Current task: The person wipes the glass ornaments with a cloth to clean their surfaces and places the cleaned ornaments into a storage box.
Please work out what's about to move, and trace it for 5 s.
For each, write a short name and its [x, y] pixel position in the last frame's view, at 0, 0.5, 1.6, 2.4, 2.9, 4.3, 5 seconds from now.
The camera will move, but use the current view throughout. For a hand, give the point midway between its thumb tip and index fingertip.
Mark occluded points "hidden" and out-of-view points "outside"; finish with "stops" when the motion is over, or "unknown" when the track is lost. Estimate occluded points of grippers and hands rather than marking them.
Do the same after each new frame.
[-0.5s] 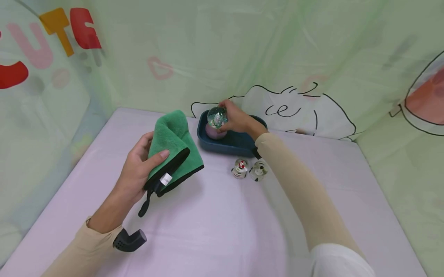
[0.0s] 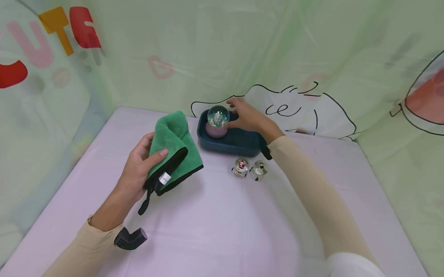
green cloth with black trim: [173, 150] [176, 147] [184, 147] [189, 150] [192, 148] [201, 152] [201, 150]
small white-based snow globe with red figure: [240, 168] [240, 168] [240, 168] [240, 169] [243, 157] [218, 146] [213, 145]
left hand: [177, 142] [176, 139] [185, 138] [193, 144] [192, 140] [209, 139] [212, 142]
right hand: [237, 114] [245, 139] [254, 167] [252, 167] [253, 156] [226, 150] [227, 149]

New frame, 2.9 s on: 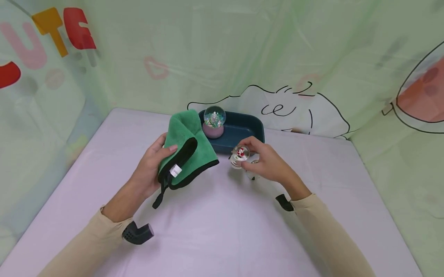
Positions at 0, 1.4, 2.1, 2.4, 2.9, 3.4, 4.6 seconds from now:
green cloth with black trim: [188, 148] [197, 152] [197, 150] [197, 151] [198, 149] [197, 148] [194, 153]
small white-based snow globe with red figure: [239, 156] [214, 146] [208, 145] [210, 146] [215, 145] [213, 145] [209, 147]
left hand: [189, 140] [205, 139] [208, 142] [211, 145] [213, 147] [211, 146] [210, 142]
right hand: [249, 156] [222, 150] [223, 149] [223, 148] [225, 146] [223, 148] [223, 149]

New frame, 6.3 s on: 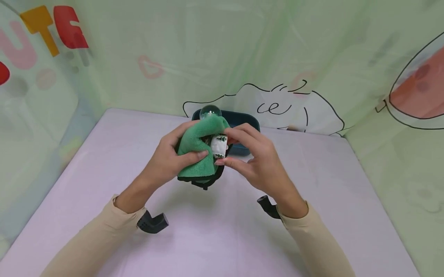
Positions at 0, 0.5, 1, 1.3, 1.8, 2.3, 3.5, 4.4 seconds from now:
green cloth with black trim: [199, 149] [201, 149] [200, 153] [203, 152] [204, 151] [199, 152] [203, 154] [207, 154]
small white-based snow globe with red figure: [216, 145] [218, 146] [219, 146] [222, 151] [224, 153] [217, 149] [221, 147] [226, 155]
left hand: [217, 139] [217, 135] [219, 143] [221, 148] [221, 151] [218, 142] [221, 145] [223, 154]

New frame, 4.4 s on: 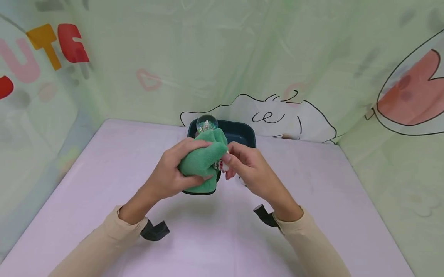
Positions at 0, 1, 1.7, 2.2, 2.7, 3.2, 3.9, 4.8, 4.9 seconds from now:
small white-based snow globe with red figure: [221, 162] [213, 152] [213, 148] [224, 154] [215, 151] [211, 154] [212, 156] [219, 153] [219, 154]
left hand: [219, 161] [214, 142] [215, 143] [222, 155] [216, 149] [212, 144] [212, 142] [220, 152] [220, 152]
right hand: [232, 160] [224, 153] [225, 152] [235, 151] [227, 154] [221, 156] [223, 156] [230, 152] [229, 151]

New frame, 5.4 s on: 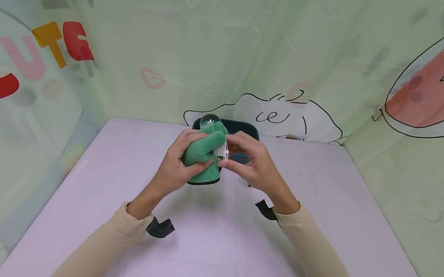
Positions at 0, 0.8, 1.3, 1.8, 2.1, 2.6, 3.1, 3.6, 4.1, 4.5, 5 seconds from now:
left hand: [221, 150] [217, 146] [218, 146] [216, 145] [215, 143] [214, 145] [214, 145] [218, 146] stops

